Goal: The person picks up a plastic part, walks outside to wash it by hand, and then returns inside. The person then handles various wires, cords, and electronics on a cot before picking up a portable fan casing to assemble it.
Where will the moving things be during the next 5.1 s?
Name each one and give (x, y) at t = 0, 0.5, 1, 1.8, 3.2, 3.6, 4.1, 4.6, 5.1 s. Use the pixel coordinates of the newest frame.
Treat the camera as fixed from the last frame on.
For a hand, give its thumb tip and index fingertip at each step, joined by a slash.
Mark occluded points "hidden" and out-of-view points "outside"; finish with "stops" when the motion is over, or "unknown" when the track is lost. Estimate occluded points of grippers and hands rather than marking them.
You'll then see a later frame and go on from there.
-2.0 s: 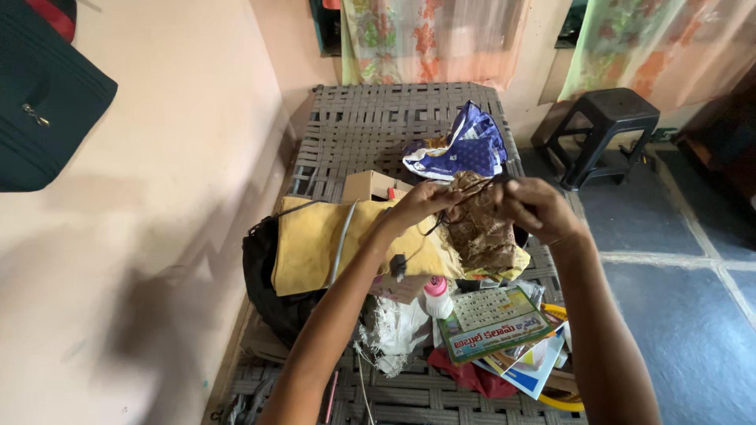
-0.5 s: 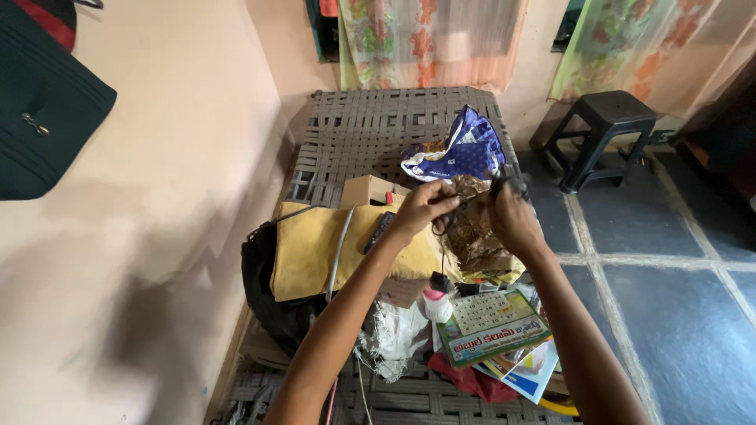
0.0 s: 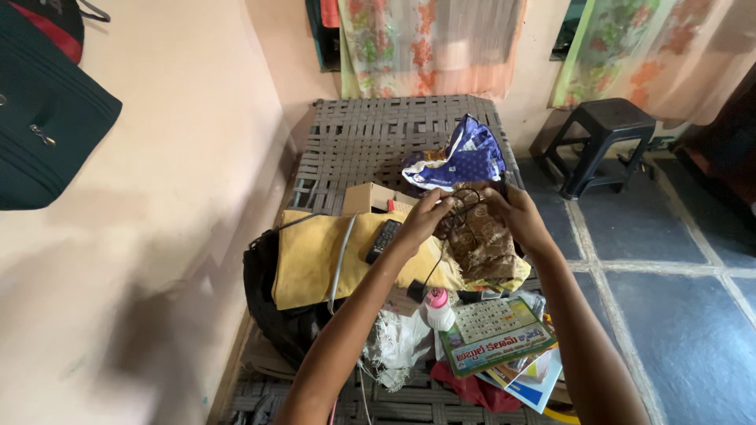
black power adapter with cord: (417, 289) (450, 276) (454, 205) (441, 207) (432, 210) (425, 230) (430, 226) (417, 227) (411, 222)
left hand: (453, 199)/(453, 203) (459, 234)/(458, 224) (442, 211)/(443, 208) (434, 214)/(430, 209) (420, 218)/(421, 215) (421, 216)/(426, 208) (429, 215)/(427, 211) (425, 211)/(419, 207) (431, 242)/(410, 209)
right hand: (487, 192)/(481, 201) (487, 187)/(488, 198) (494, 200)/(495, 210) (459, 207)/(465, 201) (455, 199)/(457, 200) (433, 214)/(437, 223) (436, 213)/(448, 210) (460, 188)/(459, 195) (460, 189)/(459, 199)

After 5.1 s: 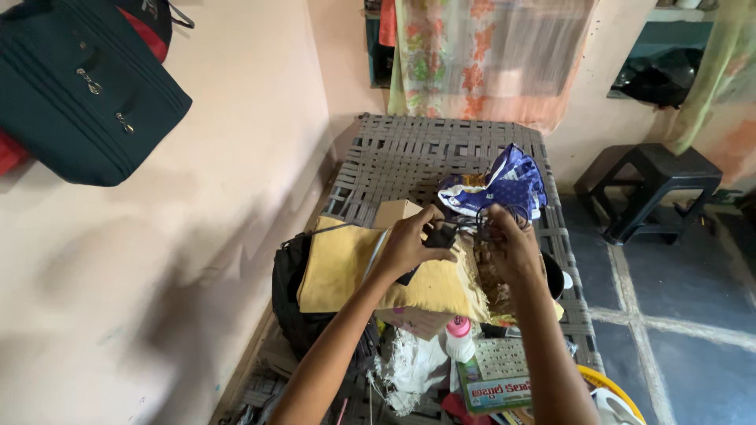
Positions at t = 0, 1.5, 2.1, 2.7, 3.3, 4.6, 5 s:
black power adapter with cord: (441, 237) (451, 238) (452, 238) (459, 242) (476, 215) (378, 184) (336, 197)
left hand: (459, 260)/(442, 224) (452, 256)/(449, 224) (454, 250)/(441, 232) (454, 265)/(446, 234) (469, 234)/(453, 216) (371, 178)/(372, 172) (332, 181)/(328, 180)
right hand: (495, 210)/(493, 221) (470, 229)/(477, 221) (464, 253)/(475, 241) (477, 236)/(482, 221) (497, 205)/(499, 200) (531, 209)/(510, 207) (552, 212)/(541, 199)

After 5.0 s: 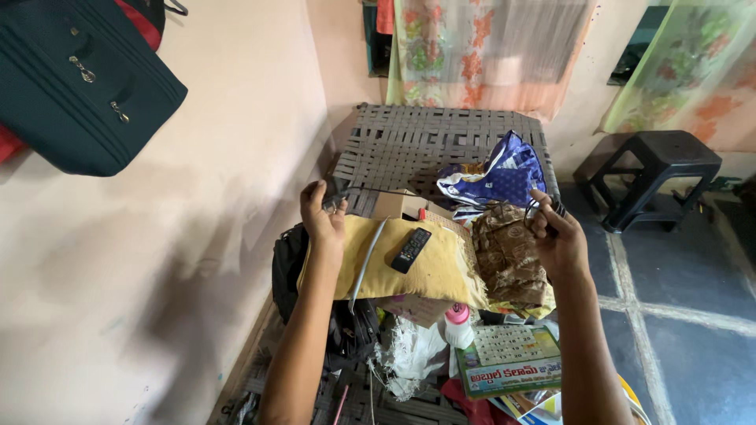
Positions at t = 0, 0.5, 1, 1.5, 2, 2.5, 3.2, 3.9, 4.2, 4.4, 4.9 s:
black power adapter with cord: (328, 198) (375, 196) (400, 203) (412, 209) (441, 217) (446, 217) (440, 213) (443, 211) (450, 211) (450, 208) (410, 204)
left hand: (323, 182)/(320, 181) (393, 193)/(385, 188) (418, 199)/(402, 188) (431, 216)/(422, 197) (466, 236)/(452, 206) (459, 226)/(447, 205) (442, 218)/(433, 197) (451, 213)/(447, 199) (456, 213)/(452, 210) (452, 208)/(447, 203) (418, 199)/(419, 187)
right hand: (546, 207)/(535, 194) (516, 210)/(505, 197) (499, 222)/(499, 200) (497, 219)/(503, 236) (471, 229)/(471, 225) (481, 216)/(492, 215) (472, 223)/(479, 226) (466, 223)/(470, 220) (495, 212)/(483, 216) (495, 208)/(483, 211) (510, 207)/(515, 198)

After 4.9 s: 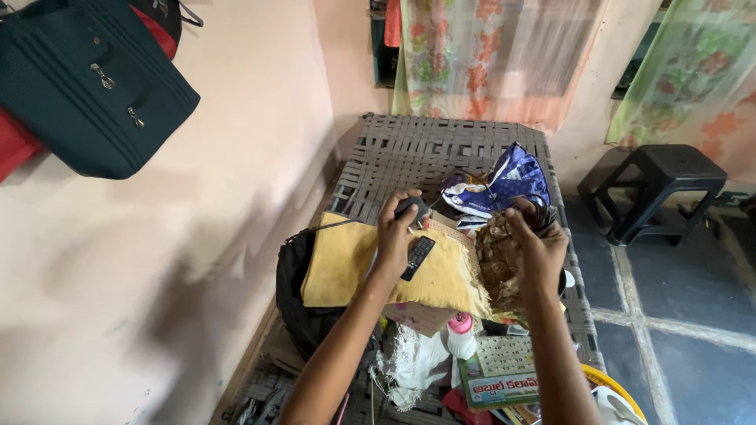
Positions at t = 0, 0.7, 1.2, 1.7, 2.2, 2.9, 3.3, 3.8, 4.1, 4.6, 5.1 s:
black power adapter with cord: (411, 211) (431, 219) (446, 226) (459, 225) (466, 224) (471, 226) (467, 230) (461, 225) (441, 213) (373, 188) (306, 177)
left hand: (419, 206)/(420, 195) (443, 220)/(444, 212) (447, 208)/(448, 210) (468, 222)/(453, 209) (471, 220)/(458, 212) (451, 219)/(449, 209) (451, 235)/(465, 212) (464, 236)/(456, 210) (448, 216)/(438, 206) (373, 187)/(371, 185) (310, 178)/(301, 179)
right hand: (510, 215)/(515, 206) (475, 234)/(487, 233) (461, 235)/(480, 229) (465, 236)/(481, 225) (471, 230)/(483, 224) (477, 235)/(484, 227) (480, 236)/(489, 223) (486, 231)/(490, 208) (484, 236)/(495, 216) (525, 225)/(522, 220) (548, 230)/(542, 224)

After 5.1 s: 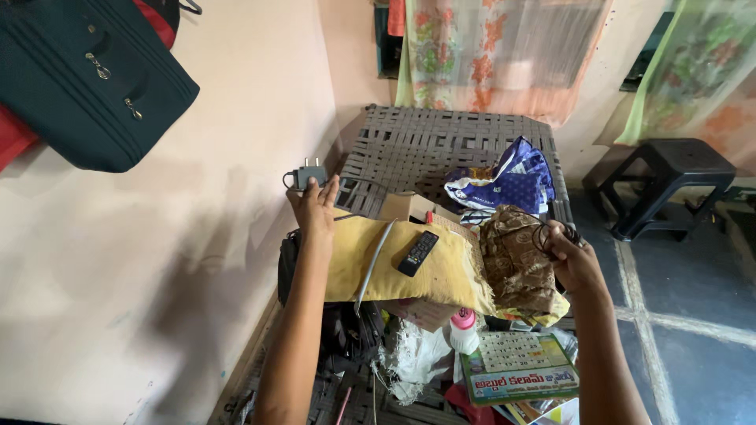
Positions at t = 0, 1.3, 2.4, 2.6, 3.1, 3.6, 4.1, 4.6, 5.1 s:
black power adapter with cord: (311, 178) (457, 276) (503, 232) (483, 238) (503, 247) (427, 298) (416, 284) (452, 302) (436, 289)
left hand: (315, 179)/(305, 180) (460, 278)/(455, 258) (480, 254)/(485, 254) (473, 218)/(472, 218) (490, 268)/(488, 264) (482, 242)/(484, 247) (464, 230)/(465, 232) (471, 224)/(483, 239) (474, 241)/(477, 239)
right hand: (553, 232)/(547, 226) (506, 228)/(488, 213) (528, 217)/(524, 209) (488, 252)/(479, 265) (534, 227)/(526, 210) (529, 222)/(493, 210) (485, 239)/(476, 250) (514, 226)/(484, 243) (498, 231)/(479, 237)

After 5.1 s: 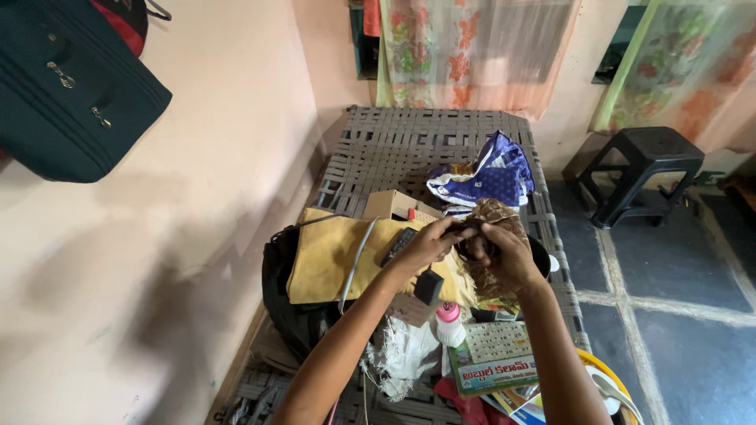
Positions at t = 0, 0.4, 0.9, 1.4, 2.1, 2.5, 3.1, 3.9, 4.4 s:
black power adapter with cord: (429, 286) (417, 269) (426, 268) (434, 256) (424, 256) (438, 260) (434, 262) (416, 267) (407, 249)
left hand: (465, 236)/(467, 234) (450, 237)/(452, 226) (462, 245)/(453, 226) (452, 225)/(453, 218) (447, 225)/(439, 225) (455, 222)/(441, 227) (445, 225)/(428, 230) (432, 231)/(434, 235) (413, 212)/(407, 215)
right hand: (488, 225)/(470, 232) (482, 238)/(476, 228) (480, 233)/(471, 227) (476, 231)/(472, 231) (522, 225)/(514, 206) (468, 231)/(480, 217) (456, 230)/(474, 229) (460, 253)/(450, 237) (465, 233)/(463, 234)

